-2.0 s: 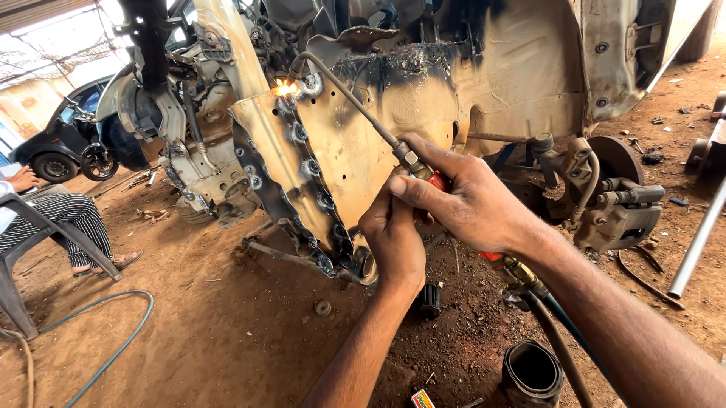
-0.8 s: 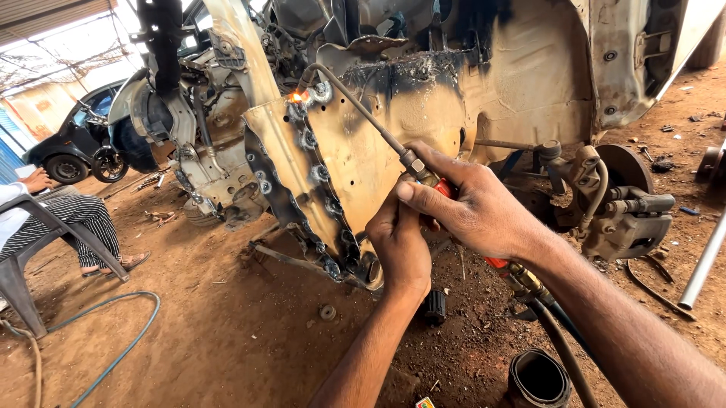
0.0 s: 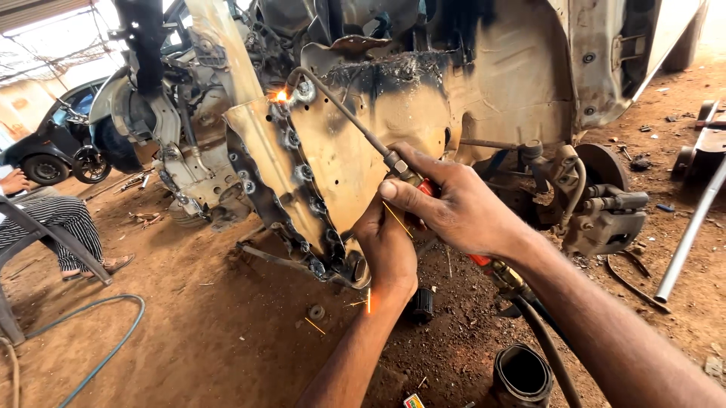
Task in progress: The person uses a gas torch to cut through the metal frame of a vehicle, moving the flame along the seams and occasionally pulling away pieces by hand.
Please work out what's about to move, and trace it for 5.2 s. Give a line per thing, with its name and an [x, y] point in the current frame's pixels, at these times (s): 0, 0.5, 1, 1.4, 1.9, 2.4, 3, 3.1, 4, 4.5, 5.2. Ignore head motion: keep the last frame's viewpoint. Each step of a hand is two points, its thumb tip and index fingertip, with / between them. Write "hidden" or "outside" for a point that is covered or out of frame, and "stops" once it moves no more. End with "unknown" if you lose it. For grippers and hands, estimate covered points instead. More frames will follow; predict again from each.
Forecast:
gas cutting torch with red handle: [411, 178] [438, 164] [409, 189] [399, 186] [403, 168] [382, 182] [381, 177] [381, 177] [387, 172] stops
left hand: [391, 186]/[410, 186] [436, 352]/[426, 360] [382, 404]/[382, 401] [508, 371]/[508, 328] [532, 373]/[528, 337] [488, 383]/[481, 320] [469, 401]/[456, 324] [466, 397]/[451, 320] [432, 362]/[419, 302] [366, 304]/[346, 287] [370, 310]/[343, 283]
right hand: [388, 191]/[396, 148] [410, 185]/[432, 124] [390, 209]/[403, 153] [376, 208]/[399, 143] [376, 185]/[400, 136] [352, 200]/[382, 144] [345, 195]/[382, 137] [350, 197]/[384, 140] [349, 189]/[386, 133] [359, 189]/[388, 133] [375, 178]/[372, 147]

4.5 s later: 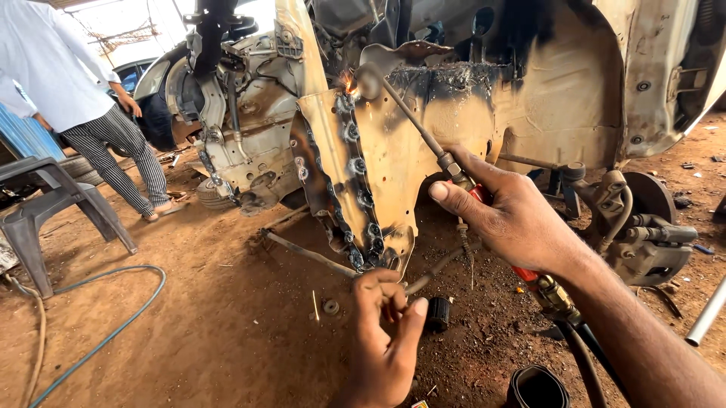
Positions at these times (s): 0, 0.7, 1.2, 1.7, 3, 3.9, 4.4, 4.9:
gas cutting torch with red handle: [463, 180] [460, 182] [486, 175] [459, 197] stops
left hand: [421, 300]/[402, 282] [424, 307]/[399, 278] [426, 310]/[403, 281] [430, 319]/[409, 290] [436, 329]/[414, 294] [439, 335]/[417, 299] stops
right hand: [439, 191]/[461, 144] [453, 183]/[442, 155] [474, 192]/[465, 143] [446, 208]/[442, 164] [448, 199]/[441, 167] [452, 199]/[440, 164] stops

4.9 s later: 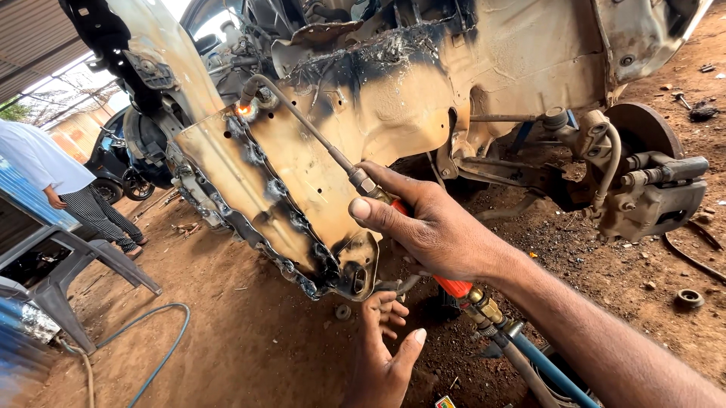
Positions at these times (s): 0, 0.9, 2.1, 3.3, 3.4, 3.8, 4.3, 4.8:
gas cutting torch with red handle: [380, 196] [381, 191] [379, 180] [384, 180] [378, 178] stops
left hand: [422, 334]/[394, 295] outside/[481, 364] [511, 370]/[516, 350] [516, 373]/[518, 353] [514, 371]/[517, 350] [518, 374]/[519, 359] stops
right hand: [359, 209]/[359, 167] [359, 219]/[370, 151] [340, 200]/[369, 148] [336, 202]/[356, 143] [329, 201]/[349, 144] [336, 196]/[358, 136] [343, 186]/[350, 162] [343, 187]/[348, 149]

